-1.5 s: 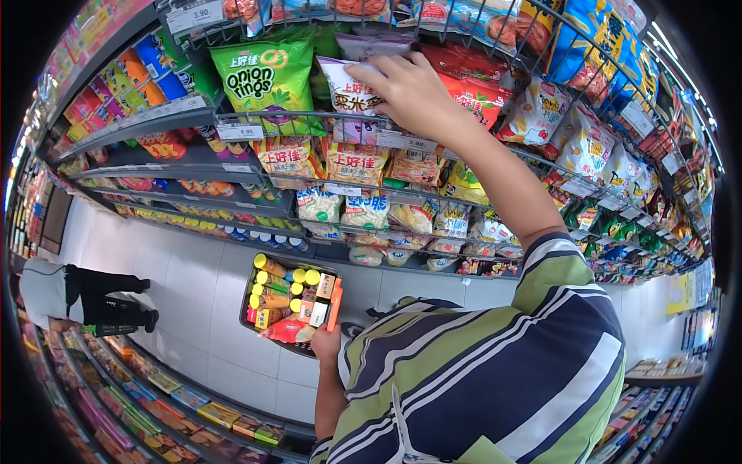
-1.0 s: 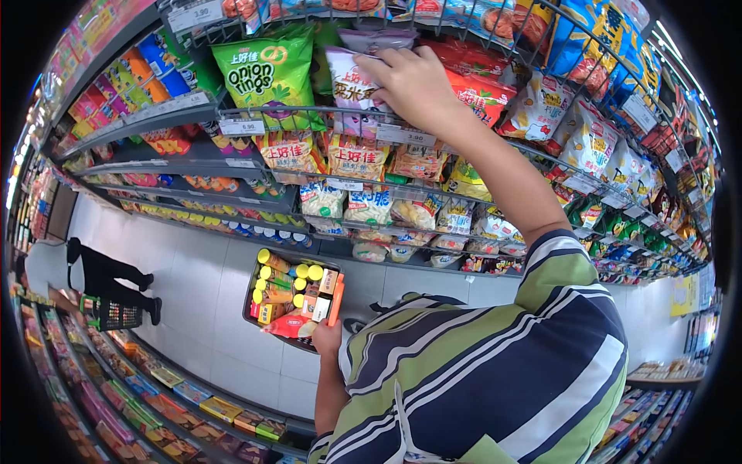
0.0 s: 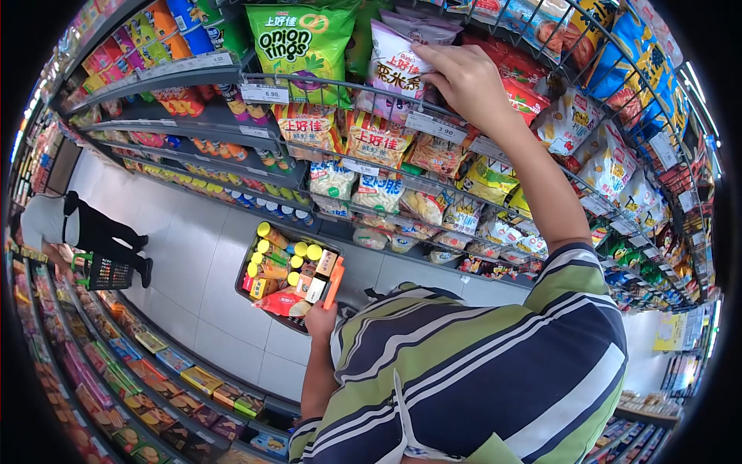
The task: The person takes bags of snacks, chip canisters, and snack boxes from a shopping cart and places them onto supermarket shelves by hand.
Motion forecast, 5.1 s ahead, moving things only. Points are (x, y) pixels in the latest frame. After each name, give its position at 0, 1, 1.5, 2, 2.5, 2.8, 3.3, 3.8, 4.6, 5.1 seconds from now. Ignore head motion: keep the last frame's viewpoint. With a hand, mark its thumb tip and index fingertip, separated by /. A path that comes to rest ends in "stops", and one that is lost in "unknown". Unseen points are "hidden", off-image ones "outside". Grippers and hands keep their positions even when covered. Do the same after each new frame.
black shopping cart with orange handle: (289, 276) (290, 276) (290, 275) (288, 276) (290, 276) (287, 274) (273, 274) (251, 271) (221, 263) (210, 261)
red snack bag: (515, 104) (486, 101) (491, 98) (458, 94) (476, 98) stops
yellow chip canister: (269, 271) (269, 271) (269, 271) (269, 271) (269, 271) (269, 271) (254, 273) (233, 275) (207, 270) (195, 264)
orange-yellow chip canister: (274, 237) (274, 237) (274, 237) (274, 237) (274, 237) (274, 237) (254, 239) (232, 241) (207, 238) (197, 235)
green chip canister: (271, 261) (271, 261) (271, 261) (271, 261) (271, 261) (271, 261) (257, 263) (237, 266) (214, 265) (205, 261)
green chip canister: (275, 252) (275, 252) (275, 252) (275, 252) (275, 252) (275, 252) (259, 254) (238, 256) (215, 253) (206, 251)
left hand: (335, 302)/(326, 307) (335, 302)/(327, 307) (333, 303)/(325, 308) (330, 305)/(325, 309) (327, 306)/(324, 308) (326, 303)/(322, 304) (308, 289)/(306, 293) (276, 281)/(275, 283) (232, 273)/(230, 280) (216, 263)/(213, 278)
right hand: (428, 73)/(417, 48) (500, 127)/(543, 98) (487, 122)/(519, 90) (388, 94)/(394, 62) (350, 266)/(350, 261) (434, 280)/(438, 278) (388, 274)/(388, 274) (367, 253)/(373, 252) (328, 228)/(334, 223) (316, 232)/(322, 232)

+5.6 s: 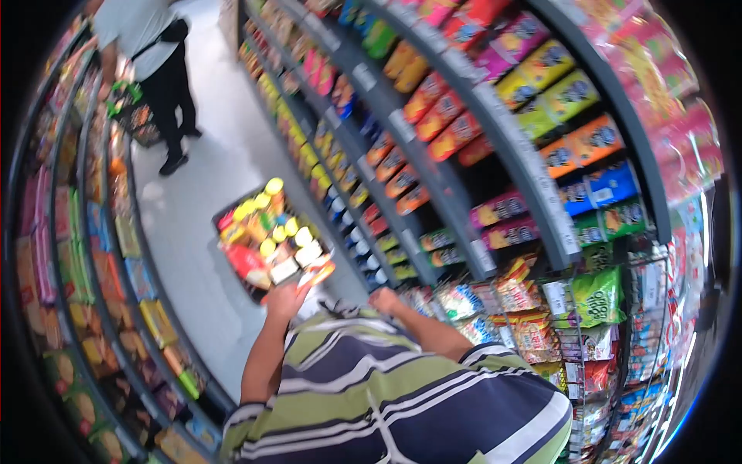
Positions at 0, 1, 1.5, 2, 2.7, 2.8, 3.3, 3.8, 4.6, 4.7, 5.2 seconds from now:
black shopping cart with orange handle: (271, 241) (259, 208) (258, 190) (256, 182) stops
yellow chip canister: (250, 225) (240, 185) (245, 162) (247, 150) (242, 139) (242, 139) (235, 139) (241, 145) (284, 75) (296, 58) (307, 88)
orange-yellow chip canister: (276, 196) (272, 168) (276, 152) (277, 143) (272, 135) (272, 135) (267, 131) (281, 112) (323, 65) (337, 55) (345, 97)
green chip canister: (255, 216) (252, 185) (253, 171) (252, 165) (252, 161) (252, 161) (252, 161) (252, 161) hidden hidden hidden
green chip canister: (265, 211) (262, 183) (264, 168) (264, 161) (264, 153) stops
left hand: (310, 285)/(296, 291) (275, 244)/(259, 251) (267, 222)/(251, 227) (264, 208)/(246, 212) (258, 185)/(249, 196) (255, 171)/(247, 180) (239, 147)/(227, 143) (247, 152)/(240, 144) (285, 75)/(278, 66) (295, 51)/(290, 42) (316, 59)/(327, 70)
right hand: (369, 301)/(369, 301) (351, 276)/(352, 278) (331, 232)/(334, 234) (326, 219)/(328, 223) (294, 176)/(297, 179) (292, 170)/(295, 172) (270, 135)/(274, 127) (272, 138)/(273, 134) (322, 71)/(349, 63) (343, 56)/(373, 54) (367, 72)/(359, 77)

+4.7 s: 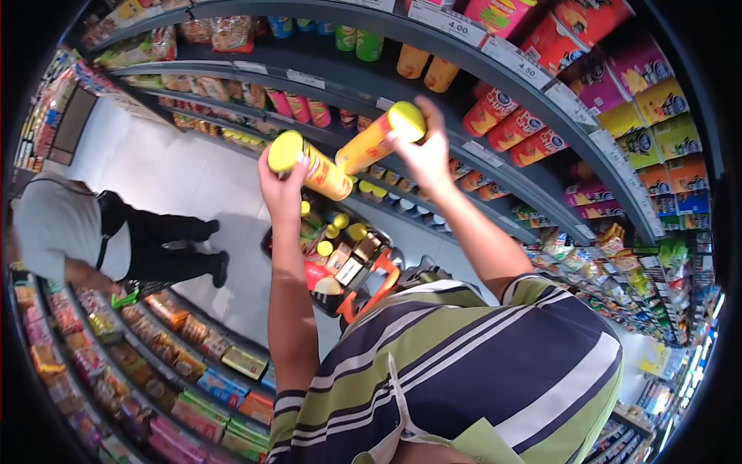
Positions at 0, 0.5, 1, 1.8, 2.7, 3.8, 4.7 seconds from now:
yellow chip canister: (312, 167) (372, 204) (404, 146) (402, 73) (414, 79) (405, 75) (408, 77)
orange-yellow chip canister: (379, 138) (436, 196) (462, 172) (454, 102) (442, 92) stops
left hand: (303, 160)/(277, 145) (347, 155)/(369, 156) (407, 129)/(379, 99) (406, 93)/(398, 48) (414, 69)/(403, 45) (409, 78)/(405, 54) (412, 104)/(399, 83)
right hand: (390, 136)/(418, 101) (435, 140)/(423, 145) (466, 138)/(475, 109) (445, 119)/(460, 88) (437, 93)/(462, 69) (434, 98)/(459, 77) (450, 128)/(473, 105)

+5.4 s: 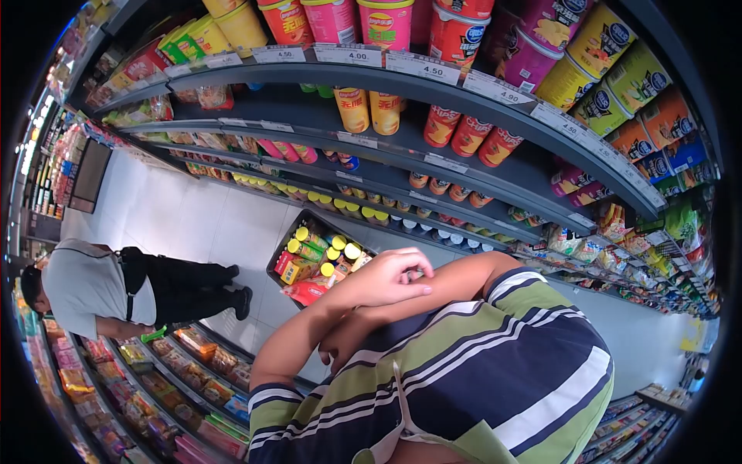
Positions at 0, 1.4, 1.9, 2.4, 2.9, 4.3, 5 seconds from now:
left hand: (427, 291)/(426, 277) (452, 292)/(448, 276) (412, 285)/(416, 287) (449, 275)/(459, 270) (370, 321)/(373, 317) (437, 286)/(441, 278) (369, 324)/(373, 323)
right hand: (335, 377)/(330, 365) (335, 392)/(328, 382) (334, 399)/(327, 391) (340, 398)/(333, 394) (338, 392)/(333, 387) (349, 393)/(342, 385) (339, 395)/(330, 385)

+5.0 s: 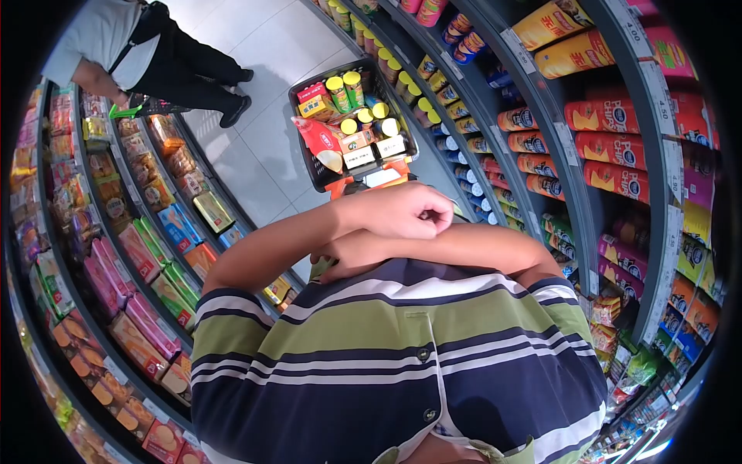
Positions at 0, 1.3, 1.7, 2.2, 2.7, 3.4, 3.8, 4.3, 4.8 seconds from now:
left hand: (428, 231)/(433, 233) (426, 226)/(431, 221) (414, 212)/(415, 205) (421, 209)/(433, 204) (382, 184)/(381, 183) (500, 270)/(496, 272) (527, 291)/(517, 288) (424, 145)/(422, 159) (339, 111)/(335, 114)
right hand: (323, 286)/(313, 263) (335, 285)/(325, 259) (346, 269)/(333, 240) (342, 274)/(326, 246) (335, 234)/(327, 232) (300, 241)/(317, 237) (271, 253)/(282, 246) (372, 169)/(373, 173) (368, 125)/(373, 132)

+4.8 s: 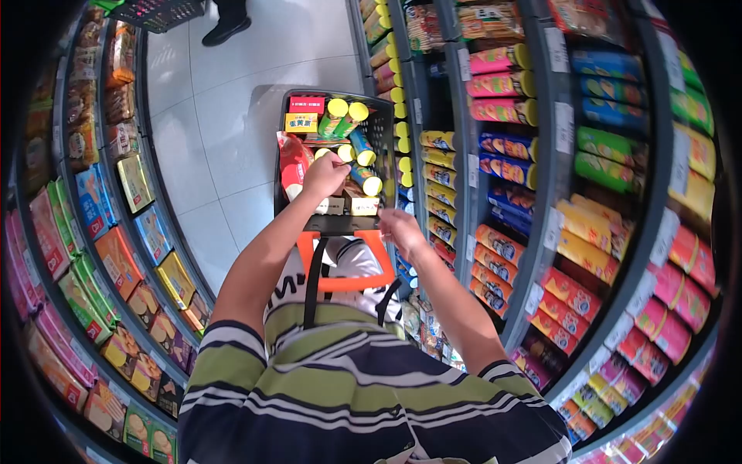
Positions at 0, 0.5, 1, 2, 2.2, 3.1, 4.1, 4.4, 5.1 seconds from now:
green chip canister: (332, 118) (334, 115) (335, 124) (547, 105) (524, 114) (399, 208) (427, 220) (430, 224) (446, 185)
green chip canister: (350, 121) (354, 118) (356, 127) (536, 185) (516, 207) (455, 257) (475, 258) (471, 255) (486, 232)
left hand: (348, 168)/(338, 164) (340, 124)/(336, 102) (341, 125)/(341, 105) (616, 127)/(620, 90) (618, 122)/(607, 88) (487, 199)/(476, 201) (486, 243)/(481, 261) (494, 247)/(487, 267) (519, 194)/(512, 216)
right hand: (381, 211)/(379, 218) (356, 124)/(370, 104) (354, 126)/(364, 114) (619, 227)/(609, 216) (605, 234)/(593, 215) (529, 255)/(510, 243) (526, 297)/(515, 274) (524, 296)/(512, 279) (549, 261)/(530, 239)

